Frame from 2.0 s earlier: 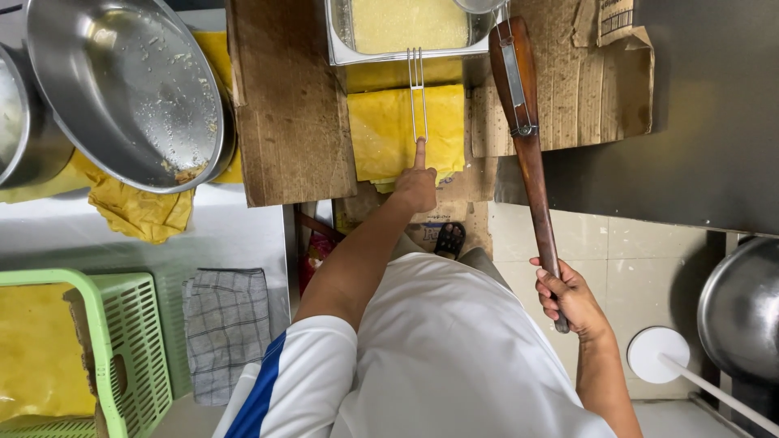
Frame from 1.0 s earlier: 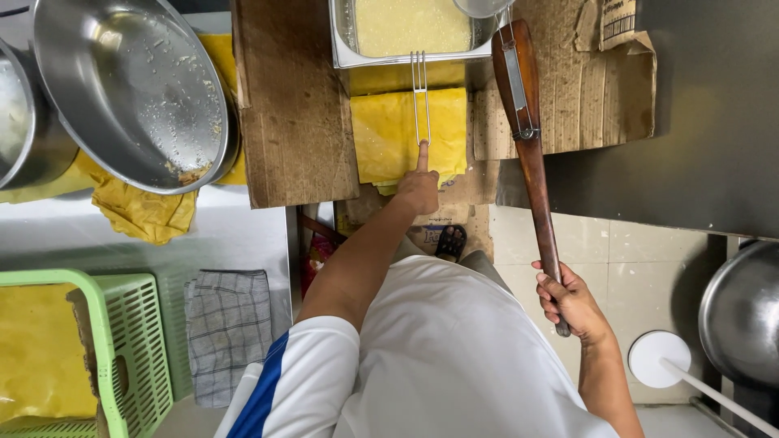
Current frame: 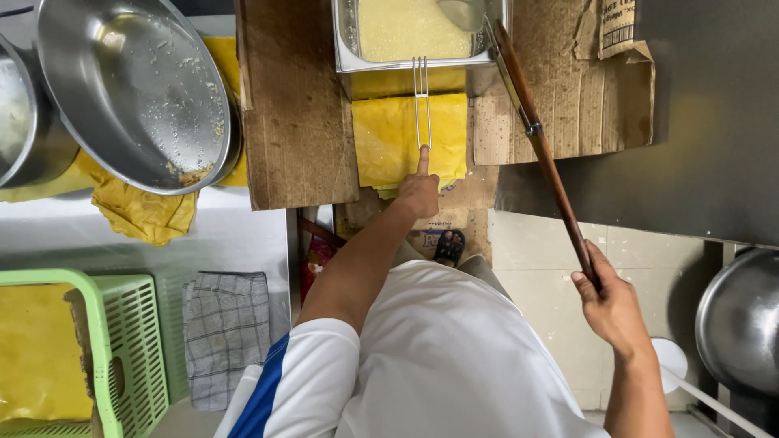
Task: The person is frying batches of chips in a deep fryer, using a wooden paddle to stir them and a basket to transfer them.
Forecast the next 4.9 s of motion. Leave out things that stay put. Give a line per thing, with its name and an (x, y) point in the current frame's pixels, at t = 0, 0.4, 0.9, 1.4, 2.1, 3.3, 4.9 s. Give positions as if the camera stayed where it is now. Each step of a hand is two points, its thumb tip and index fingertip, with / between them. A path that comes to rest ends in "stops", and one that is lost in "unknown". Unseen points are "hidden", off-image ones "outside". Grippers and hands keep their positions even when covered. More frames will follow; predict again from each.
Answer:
wooden paddle with mesh skimmer: (536, 134) (528, 79) (512, 91) (480, 74) (490, 73) (522, 70) (558, 95)
right hand: (578, 276)/(588, 241) (583, 224)/(592, 183) (600, 221)/(594, 174) (549, 202)/(549, 166) (587, 214)/(570, 167) (689, 195)/(657, 157) (732, 244)/(737, 191)

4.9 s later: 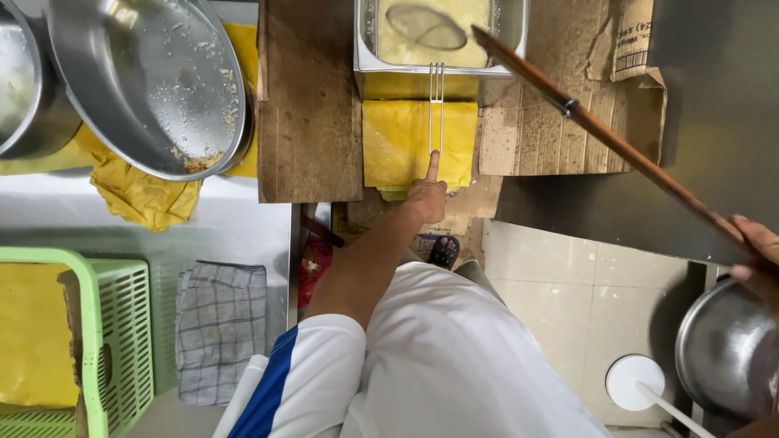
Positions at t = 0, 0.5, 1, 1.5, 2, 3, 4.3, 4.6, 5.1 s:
wooden paddle with mesh skimmer: (573, 111) (563, 94) (569, 103) (555, 99) (517, 128) (493, 101) (597, 75) (571, 94) (581, 88)
left hand: (425, 211)/(442, 193) (426, 211)/(442, 195) (425, 210)/(445, 191) (432, 210)/(448, 189) (442, 195)/(449, 189) (424, 209)/(435, 186) (429, 208)/(445, 184) stops
right hand: (733, 268)/(741, 217) (705, 230)/(705, 183) (724, 221)/(718, 177) (628, 255)/(637, 209) (567, 287)/(578, 244) (489, 253)/(512, 217) (748, 174)/(744, 165) (736, 202)/(723, 194) (721, 248)/(709, 211)

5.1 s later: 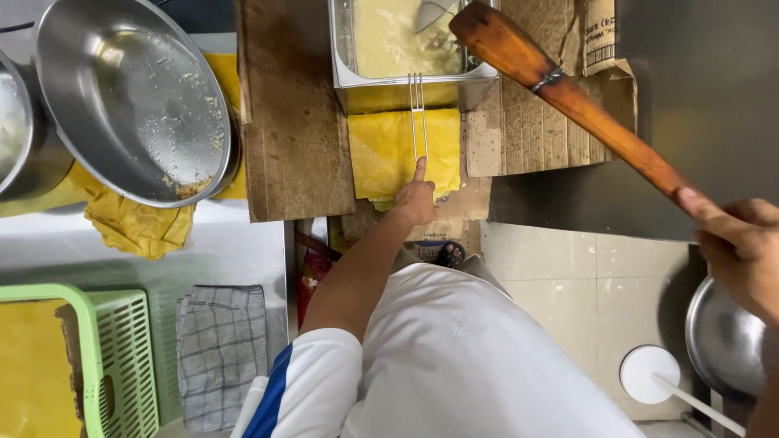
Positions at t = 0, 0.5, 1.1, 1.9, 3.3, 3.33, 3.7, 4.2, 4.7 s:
wooden paddle with mesh skimmer: (553, 85) (519, 105) (533, 111) (528, 100) (513, 115) (520, 118) (518, 126) (522, 92) (520, 102)
right hand: (706, 227)/(689, 192) (632, 242)/(629, 196) (653, 249)/(652, 203) (629, 249)/(632, 209) (619, 266)/(618, 222) (634, 272)/(631, 227) (633, 264)/(630, 220) (584, 236)/(591, 201) (594, 255)/(601, 218)

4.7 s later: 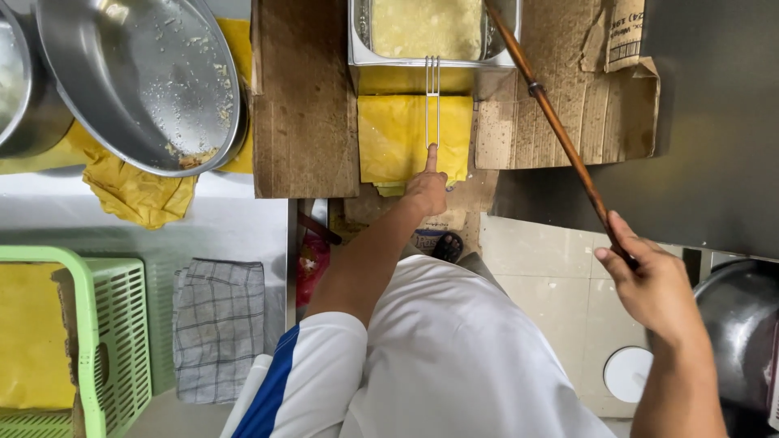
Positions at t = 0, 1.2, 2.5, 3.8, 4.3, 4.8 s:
wooden paddle with mesh skimmer: (538, 94) (508, 93) (534, 101) (566, 69) (582, 85) (552, 75)
right hand: (599, 254)/(609, 219) (552, 234)/(559, 200) (650, 246)/(648, 203) (711, 169)/(665, 140) (727, 220)/(708, 190) (635, 232)/(642, 191)

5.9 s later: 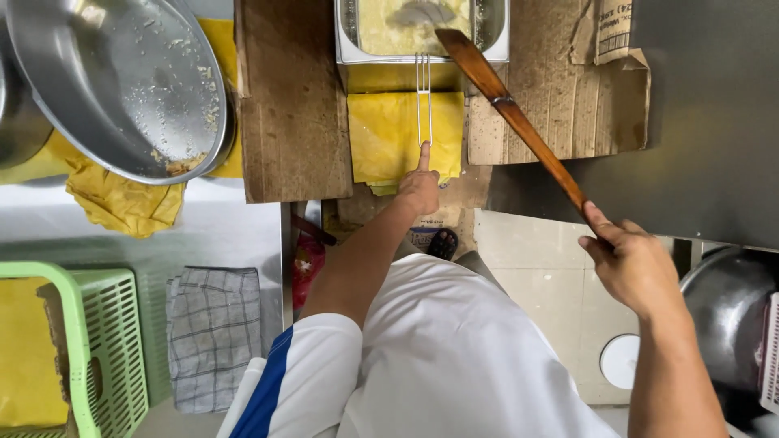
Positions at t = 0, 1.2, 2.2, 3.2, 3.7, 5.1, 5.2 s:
wooden paddle with mesh skimmer: (505, 106) (476, 84) (483, 94) (492, 79) (486, 70) (522, 75) (515, 76)
right hand: (589, 242)/(591, 206) (557, 218)/(550, 185) (619, 214)/(591, 178) (602, 215)/(591, 182) (616, 175)/(597, 149) (575, 218)/(585, 188) (572, 214)/(579, 184)

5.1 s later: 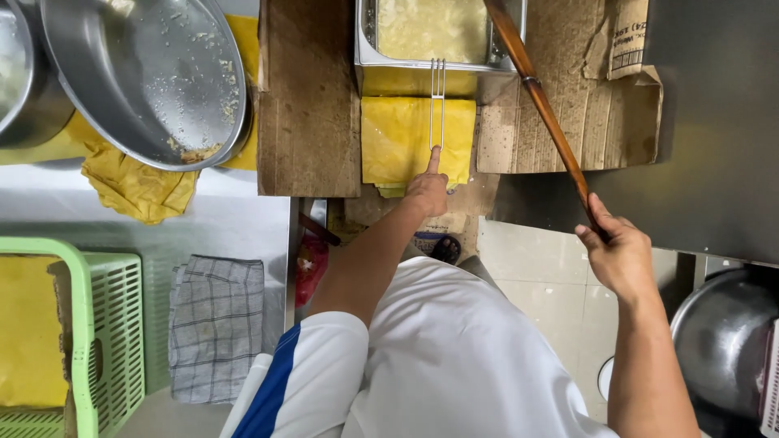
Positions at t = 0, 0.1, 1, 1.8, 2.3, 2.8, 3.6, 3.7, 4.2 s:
wooden paddle with mesh skimmer: (533, 85) (526, 86) (528, 96) (516, 110) (517, 123) (528, 146) stops
right hand: (580, 228)/(591, 199) (577, 224)/(585, 195) (563, 238)/(572, 208) (559, 248)/(567, 221) (567, 270)/(575, 240) (539, 283)/(550, 257) (537, 280)/(535, 256) stops

